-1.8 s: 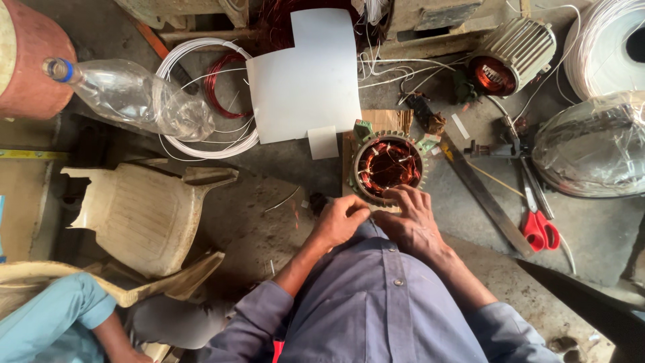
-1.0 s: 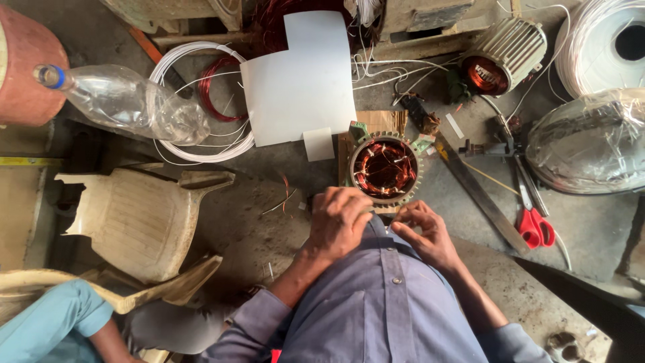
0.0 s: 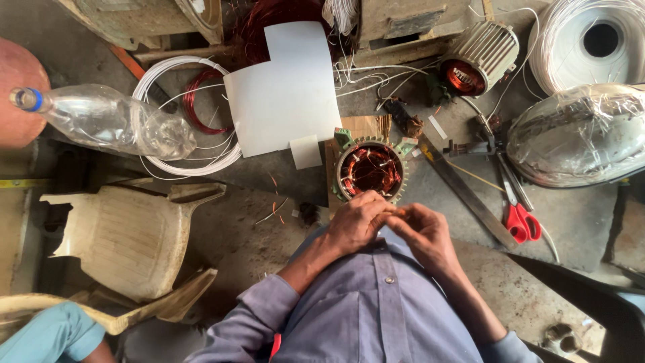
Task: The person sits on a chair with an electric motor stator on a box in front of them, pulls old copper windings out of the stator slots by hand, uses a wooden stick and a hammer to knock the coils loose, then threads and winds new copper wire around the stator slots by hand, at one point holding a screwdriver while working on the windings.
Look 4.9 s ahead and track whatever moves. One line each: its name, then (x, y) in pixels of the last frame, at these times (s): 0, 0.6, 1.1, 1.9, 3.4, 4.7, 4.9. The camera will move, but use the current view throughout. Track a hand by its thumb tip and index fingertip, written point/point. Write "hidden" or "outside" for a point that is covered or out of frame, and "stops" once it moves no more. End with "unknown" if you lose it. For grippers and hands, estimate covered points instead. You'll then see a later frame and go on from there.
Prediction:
thin copper wire leads: (393, 212) (399, 205) (400, 198) (390, 205) (378, 190) (377, 190) (367, 196)
left hand: (393, 217)/(395, 208) (397, 210)/(393, 205) (395, 204)/(391, 200) (377, 193)/(375, 192) (364, 193)/(371, 195) (366, 189)/(367, 189) (350, 192)/(352, 190)
right hand: (391, 222)/(394, 219) (412, 212)/(403, 212) (409, 207)/(409, 188) (406, 233)/(410, 204) (385, 195)/(381, 189) (405, 220)/(403, 210) (384, 207)/(386, 201)

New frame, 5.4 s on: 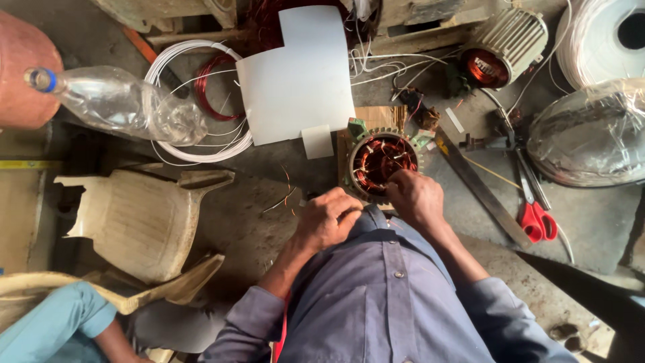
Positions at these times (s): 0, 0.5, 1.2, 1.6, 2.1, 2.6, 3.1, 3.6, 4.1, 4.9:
thin copper wire leads: (377, 196) (387, 203) (418, 206) (409, 208) (383, 230) (406, 221) stops
left hand: (359, 213)/(359, 207) (364, 205)/(374, 193) (415, 216)/(416, 202) (402, 219)/(403, 215) (361, 239)/(371, 231) (357, 221)/(356, 206) (375, 175)/(368, 171) (342, 182)/(337, 182) (263, 172)/(262, 176) (337, 168)/(335, 171)
right hand: (391, 185)/(394, 182) (401, 218)/(402, 212) (438, 208)/(435, 208) (513, 201)/(499, 202) (386, 237)/(385, 232) (446, 239)/(443, 230) (510, 232)/(511, 227) (393, 227)/(392, 207) (427, 201)/(426, 194) unknown

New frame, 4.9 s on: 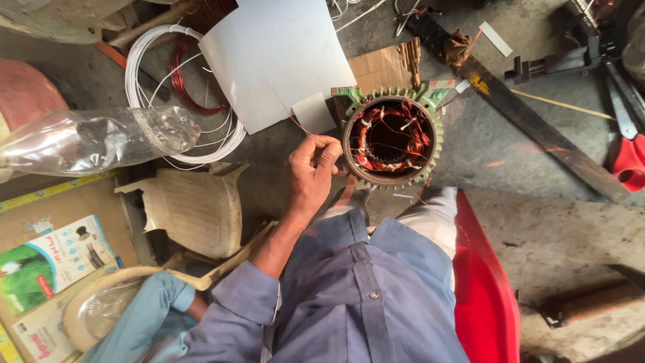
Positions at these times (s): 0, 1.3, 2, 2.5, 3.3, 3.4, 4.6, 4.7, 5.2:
yellow-handled screwdriver: hidden hidden hidden (411, 291) (392, 197) (391, 194) (388, 201) (398, 206) (417, 219)
left hand: (339, 143)/(339, 145) (335, 193)/(334, 195) (387, 274)/(392, 266) (356, 251)/(358, 243) (338, 237)/(338, 230) (339, 237)/(338, 230) (341, 217)/(342, 205) (342, 204)/(344, 185) (352, 155)/(350, 151)

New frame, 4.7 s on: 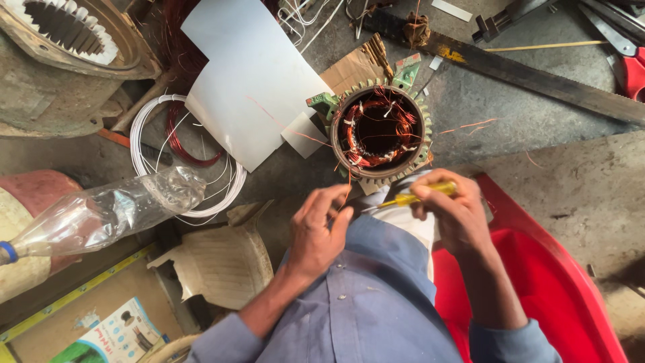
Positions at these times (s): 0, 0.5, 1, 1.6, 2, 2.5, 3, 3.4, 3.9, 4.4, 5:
yellow-handled screwdriver: (411, 197) (435, 204) hidden hidden hidden (545, 200) hidden hidden hidden hidden hidden
left hand: (352, 210)/(350, 191) (348, 159)/(344, 155) (344, 167)/(351, 167) (374, 191)/(375, 177) (371, 179)/(374, 168) (371, 176)/(374, 172) (352, 310)/(360, 313) (240, 337)/(253, 336) outside/(267, 357) (351, 201)/(350, 189) (391, 155)/(401, 141)
right hand: (422, 190)/(417, 190) (443, 191)/(442, 199) (370, 188)/(372, 171) (378, 186)/(381, 196) (396, 201)/(403, 211) (435, 182)/(441, 182) (598, 286)/(593, 288) (414, 320)/(416, 317) (392, 351)/(388, 338) (430, 200)/(428, 181) (462, 158)/(467, 145)

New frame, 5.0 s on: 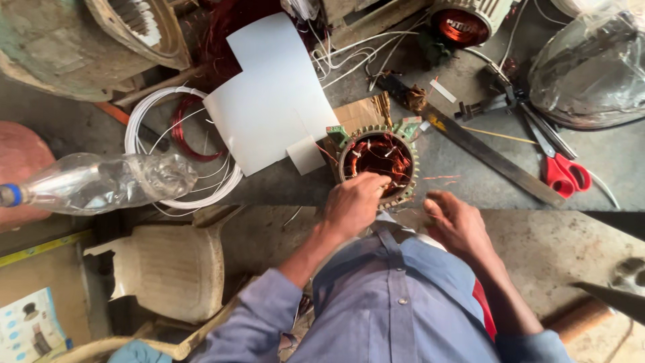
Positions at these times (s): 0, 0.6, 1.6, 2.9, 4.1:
left hand: (377, 191)/(387, 181) (379, 168)/(375, 163) (394, 187)/(388, 175) (395, 182)/(391, 181) (394, 194)/(392, 187)
right hand: (428, 206)/(432, 197) (407, 200)/(391, 188) (414, 188)/(405, 187) (405, 188)/(411, 179) (431, 214)/(428, 205)

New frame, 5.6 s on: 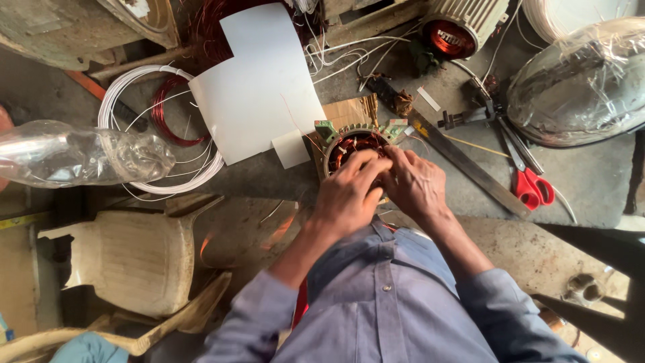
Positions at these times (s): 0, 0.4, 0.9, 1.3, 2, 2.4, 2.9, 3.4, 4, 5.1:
left hand: (378, 187)/(388, 162) (364, 168)/(366, 162) (370, 179)/(369, 169) (381, 163)/(393, 152) (387, 152)/(387, 147) (393, 155)/(390, 148) (394, 151)/(387, 151) (393, 146)/(385, 146) (335, 216)/(333, 194) (367, 247)/(366, 246)
right hand: (384, 169)/(388, 151) (385, 166)/(388, 149) (383, 158)/(385, 154) (397, 167)/(399, 163) (389, 159)/(395, 158) (399, 152)/(398, 153) (435, 185)/(428, 197) (492, 193)/(486, 208) (390, 232)/(395, 209) (436, 242)/(435, 240)

